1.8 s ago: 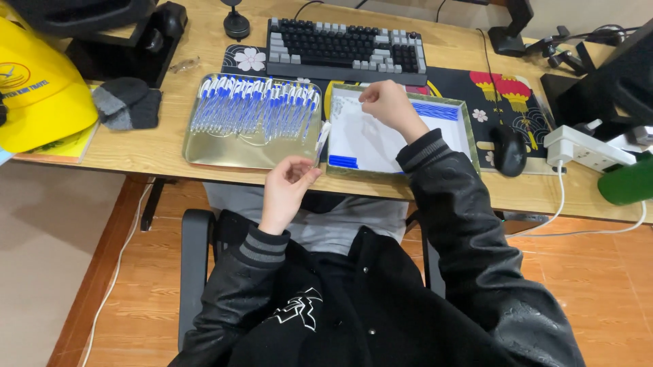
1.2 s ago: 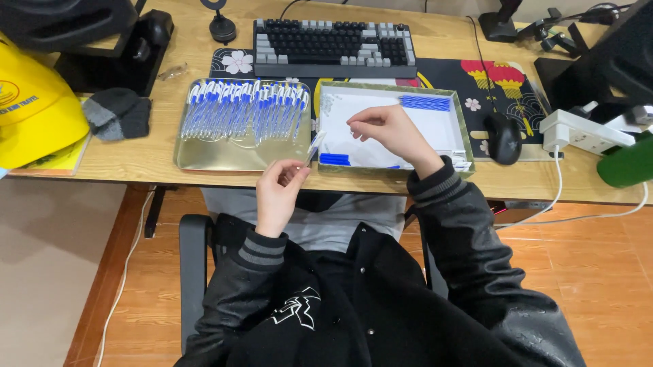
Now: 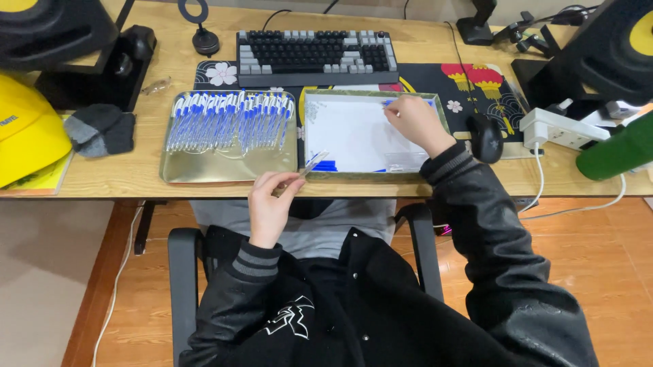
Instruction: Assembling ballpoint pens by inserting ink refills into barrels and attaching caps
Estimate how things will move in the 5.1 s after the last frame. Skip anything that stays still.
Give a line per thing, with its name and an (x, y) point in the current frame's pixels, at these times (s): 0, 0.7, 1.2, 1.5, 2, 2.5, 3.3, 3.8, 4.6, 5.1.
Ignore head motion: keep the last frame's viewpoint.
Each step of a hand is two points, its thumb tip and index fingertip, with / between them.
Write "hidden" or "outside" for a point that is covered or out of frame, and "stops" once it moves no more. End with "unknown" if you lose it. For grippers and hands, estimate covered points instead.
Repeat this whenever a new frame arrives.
thin blue ink refill: hidden hidden (389, 116) (373, 129) (365, 127) (343, 140) (296, 169) (295, 168) hidden hidden
blue pen push cap: hidden hidden hidden hidden hidden hidden (319, 151) (317, 127) (356, 146) (345, 151)
right hand: (388, 113)/(386, 114) (409, 110)/(410, 105) (391, 124)/(382, 116) (370, 130)/(371, 124) (372, 122)/(375, 110) (345, 137)/(348, 129) (325, 150)/(324, 147) (326, 128)/(325, 127) (348, 150)/(347, 142) (338, 156)/(338, 150)

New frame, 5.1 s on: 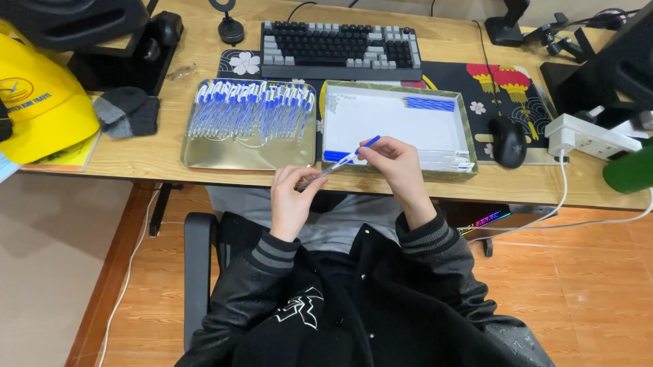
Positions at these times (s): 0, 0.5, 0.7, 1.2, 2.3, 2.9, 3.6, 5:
clear pen barrel with white clip: (326, 172) (325, 172) (326, 172) (325, 172) (338, 173) (333, 170) (330, 173) (340, 175)
blue pen push cap: (367, 145) (367, 146) (369, 147) (363, 149) (361, 165) (360, 162) (353, 162) (361, 159)
left hand: (328, 180)/(319, 173) (327, 179)/(318, 173) (327, 180)/(319, 173) (327, 179)/(318, 173) (327, 180)/(335, 169) (318, 182)/(332, 166) (319, 181)/(331, 169) (333, 184)/(341, 167)
right hand: (360, 149)/(361, 143) (359, 152)/(359, 146) (359, 153)/(359, 147) (376, 141)/(372, 137) (369, 163)/(368, 165) (371, 177)/(364, 159) (410, 172)/(390, 189) (358, 199)/(346, 201)

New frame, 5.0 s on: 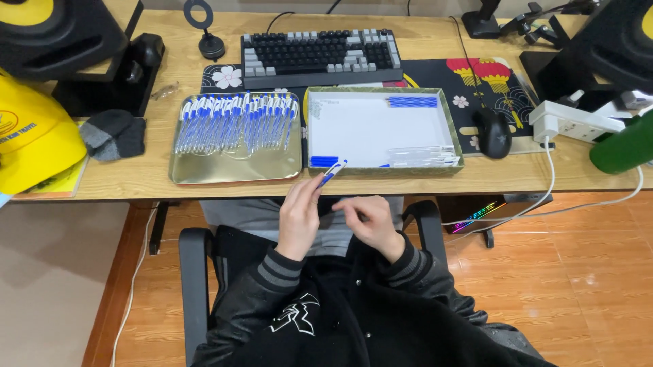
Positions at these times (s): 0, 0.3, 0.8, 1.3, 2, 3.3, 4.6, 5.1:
clear pen barrel with white clip: (323, 180) (328, 181) (180, 122) hidden hidden hidden hidden hidden
clear pen barrel with white clip: hidden hidden hidden hidden (411, 151) (311, 193) (296, 186) (298, 187)
left hand: (317, 190)/(324, 172) (319, 191)/(325, 177) (194, 132)/(187, 120) (183, 129)/(182, 129) (216, 128)/(212, 120) (313, 166)/(324, 177) (299, 177)/(299, 173) (301, 181)/(300, 175)
right hand: (343, 203)/(332, 205) (323, 217)/(334, 232) (327, 206)/(336, 223) (331, 201)/(340, 216) (406, 148)/(404, 145) (308, 205)/(299, 208) (338, 106)/(334, 103) (336, 114)/(332, 105)

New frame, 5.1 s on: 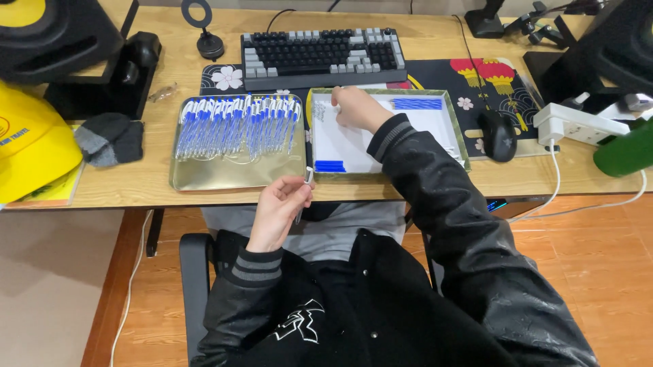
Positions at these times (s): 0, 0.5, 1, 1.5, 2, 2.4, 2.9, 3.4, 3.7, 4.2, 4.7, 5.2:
clear pen barrel with white clip: (304, 194) (312, 190) (322, 196) (320, 196) (324, 189) (322, 188) (317, 184) stops
small metal spring: (336, 108) (336, 168) (345, 188) (343, 188) hidden hidden hidden hidden hidden hidden hidden hidden
left hand: (308, 187)/(306, 180) (322, 193)/(319, 179) (332, 201)/(331, 186) (330, 200)/(328, 185) (323, 197)/(322, 182) (320, 194)/(321, 186) stops
right hand: (340, 116)/(336, 107) (339, 168)/(334, 159) (345, 187)/(343, 181) (343, 190)/(343, 184) (350, 183)/(348, 174) (349, 179)/(345, 165) (412, 116)/(412, 114) (421, 108)/(423, 112) (420, 107)/(421, 109) (418, 116)/(419, 113) (409, 120)/(412, 113) (412, 127)/(405, 111)

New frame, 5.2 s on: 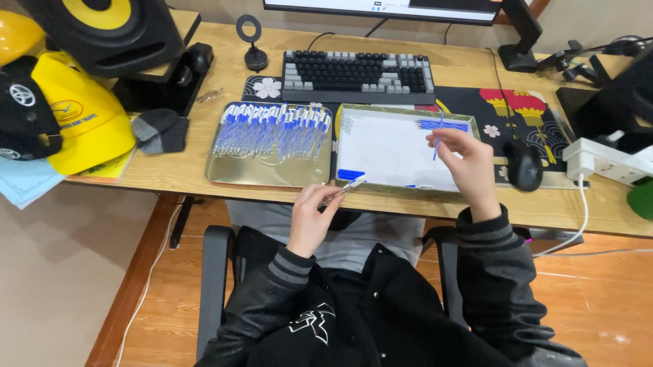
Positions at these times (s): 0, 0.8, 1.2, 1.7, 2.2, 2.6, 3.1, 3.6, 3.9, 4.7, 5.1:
thin blue ink refill: (439, 136) (397, 160) (365, 170) (334, 186) hidden hidden hidden hidden hidden hidden hidden
blue pen push cap: hidden hidden hidden hidden (371, 143) (386, 146) (393, 142) (392, 142) (380, 152) (365, 162) (364, 164)
right hand: (438, 144)/(432, 129) (402, 156)/(405, 149) (368, 169)/(362, 157) (356, 168)/(348, 167) (374, 148)/(369, 132) (384, 148)/(382, 129) (396, 141)/(395, 127) (386, 146)/(389, 137) (374, 152)/(375, 146) (356, 164)/(361, 158) (354, 167)/(357, 161)

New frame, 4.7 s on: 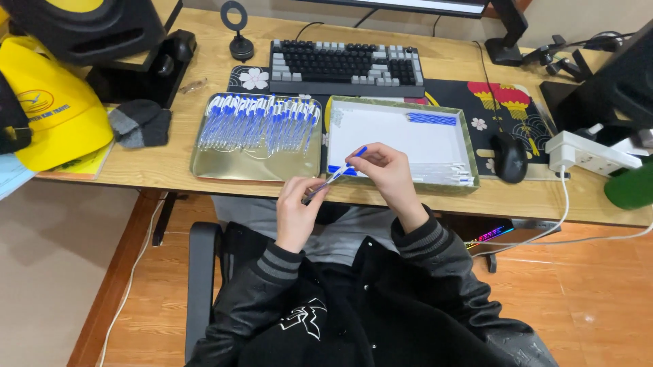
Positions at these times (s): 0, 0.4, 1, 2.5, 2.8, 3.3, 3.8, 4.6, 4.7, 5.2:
clear pen barrel with white clip: (326, 182) (327, 183) (328, 183) (340, 187) stops
blue pen push cap: (356, 156) (355, 158) (352, 162) (359, 167) (363, 168) (364, 170) (360, 167) (363, 168) (363, 168) (357, 170)
left hand: (328, 190)/(324, 182) (328, 192)/(325, 183) (328, 190)/(324, 182) (342, 196)/(341, 186) (344, 197)/(344, 187) (346, 201)/(343, 193) stops
right hand: (348, 159)/(352, 152) (345, 162)/(348, 155) (356, 155)/(352, 150) (346, 185)/(357, 156) (346, 185)/(358, 158) (344, 187)/(337, 181) (343, 188)/(361, 154) (344, 189)/(386, 151) (343, 189)/(384, 150) (340, 191)/(357, 159)

